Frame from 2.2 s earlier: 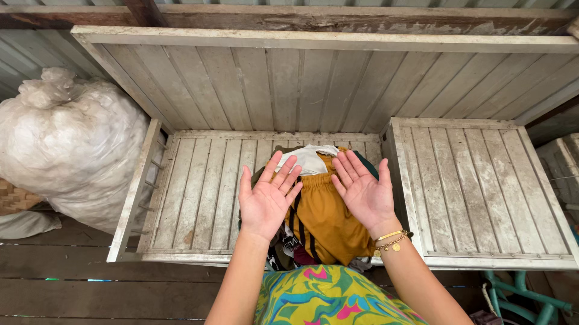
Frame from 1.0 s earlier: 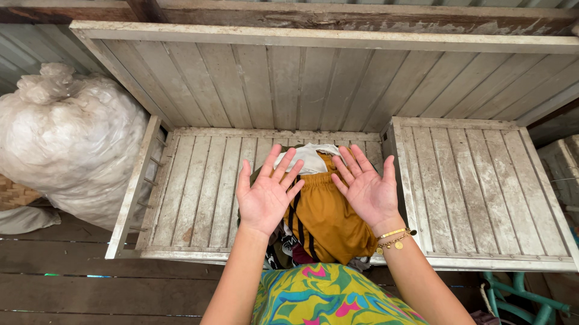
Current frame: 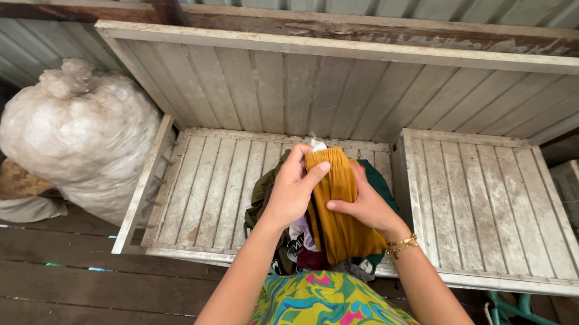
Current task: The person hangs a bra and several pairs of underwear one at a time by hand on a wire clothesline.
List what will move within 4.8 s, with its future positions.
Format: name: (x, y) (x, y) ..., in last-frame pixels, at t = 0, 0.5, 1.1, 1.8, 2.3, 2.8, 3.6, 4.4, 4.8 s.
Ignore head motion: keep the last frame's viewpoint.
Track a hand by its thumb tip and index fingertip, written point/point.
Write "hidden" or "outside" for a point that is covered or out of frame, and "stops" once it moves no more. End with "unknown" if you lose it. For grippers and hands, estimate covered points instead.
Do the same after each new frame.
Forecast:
mustard yellow shorts with black stripes: (339, 208) (351, 216) (366, 239) (377, 245) stops
red bra: hidden (331, 171) (331, 171) (324, 175) (342, 162) (330, 93) (500, 65) outside outside
navy and white patterned garment: hidden (331, 179) (331, 179) (331, 179) (355, 195) (340, 211) (343, 207) (343, 207) hidden
left hand: (327, 163)/(321, 157) (290, 195)/(287, 188) (317, 216)/(322, 196) (316, 181)/(311, 174) (313, 145)/(314, 138) (299, 68)/(292, 59) (412, 117)/(403, 105) outside outside
right hand: (331, 203)/(337, 161) (384, 197)/(377, 180) (353, 217)/(349, 186) (341, 195)/(352, 169) (368, 174)/(371, 168) (348, 210)/(344, 196) (428, 150)/(441, 128) outside outside

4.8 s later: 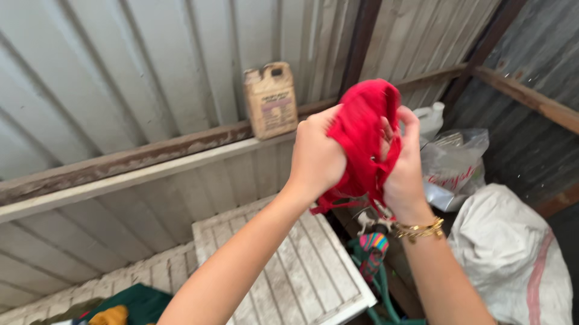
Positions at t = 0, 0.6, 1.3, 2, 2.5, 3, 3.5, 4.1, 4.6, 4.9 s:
red bra: (364, 135) outside outside outside outside outside outside outside outside outside
left hand: (361, 121)/(368, 122) outside outside outside outside outside outside outside outside outside
right hand: (385, 133)/(390, 112) (407, 101)/(404, 73) outside outside outside outside outside outside outside outside

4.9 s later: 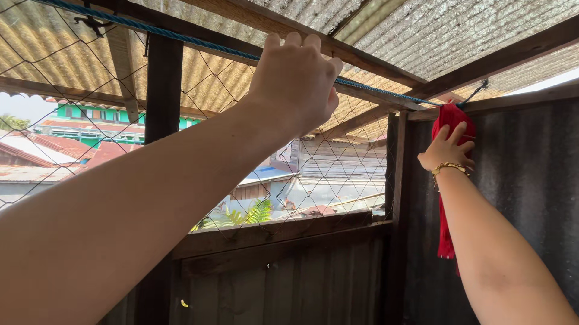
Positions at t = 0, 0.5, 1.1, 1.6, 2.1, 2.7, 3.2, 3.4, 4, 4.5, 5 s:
left hand: (328, 93)/(317, 75) (309, 120)/(297, 105) unknown
right hand: (422, 157)/(448, 126) (355, 198)/(361, 186) unknown

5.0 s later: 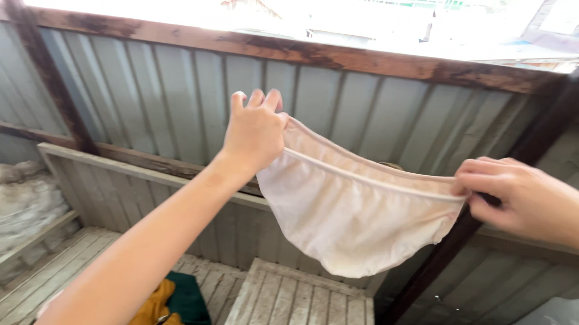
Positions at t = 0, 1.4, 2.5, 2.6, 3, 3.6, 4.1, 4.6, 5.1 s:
plain pale peach underwear: (353, 212) (488, 216) outside outside (566, 165) outside outside outside outside
left hand: (276, 128)/(278, 128) (405, 160)/(395, 156) outside outside (534, 7)/(523, 16) outside outside outside outside
right hand: (463, 197)/(458, 189) outside outside outside outside outside outside outside outside

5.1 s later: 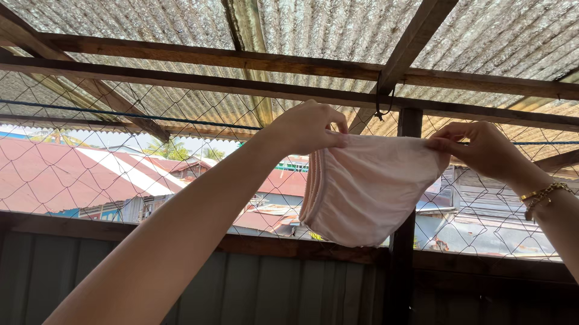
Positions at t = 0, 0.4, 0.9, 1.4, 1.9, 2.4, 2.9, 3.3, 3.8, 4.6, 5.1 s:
plain pale peach underwear: (369, 185) (359, 181) (371, 176) (394, 182) (450, 175) (499, 174) outside outside hidden hidden hidden
left hand: (348, 144)/(342, 134) (323, 152)/(310, 128) (331, 162)/(301, 151) (350, 142)/(349, 149) (420, 130)/(418, 139) (470, 139)/(456, 139) outside outside (473, 213)/(461, 203) outside outside
right hand: (434, 144)/(430, 144) (437, 152)/(436, 152) (448, 135)/(465, 118) (474, 148)/(459, 154) (543, 135)/(528, 143) outside outside outside unknown

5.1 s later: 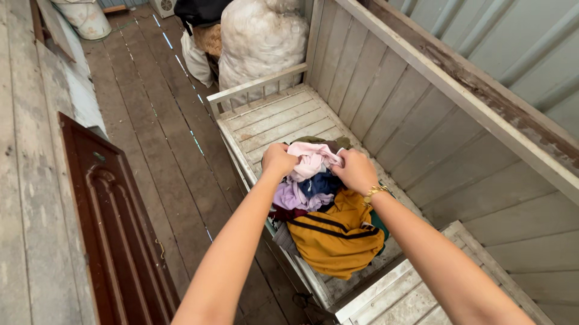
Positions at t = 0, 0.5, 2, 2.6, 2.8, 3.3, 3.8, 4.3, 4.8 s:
pink underwear with flower embroidery: (312, 159) (348, 130) outside hidden outside hidden hidden hidden hidden
left hand: (299, 157)/(289, 151) (322, 81)/(325, 90) outside unknown
right hand: (333, 164)/(339, 154) (385, 141)/(385, 129) outside unknown

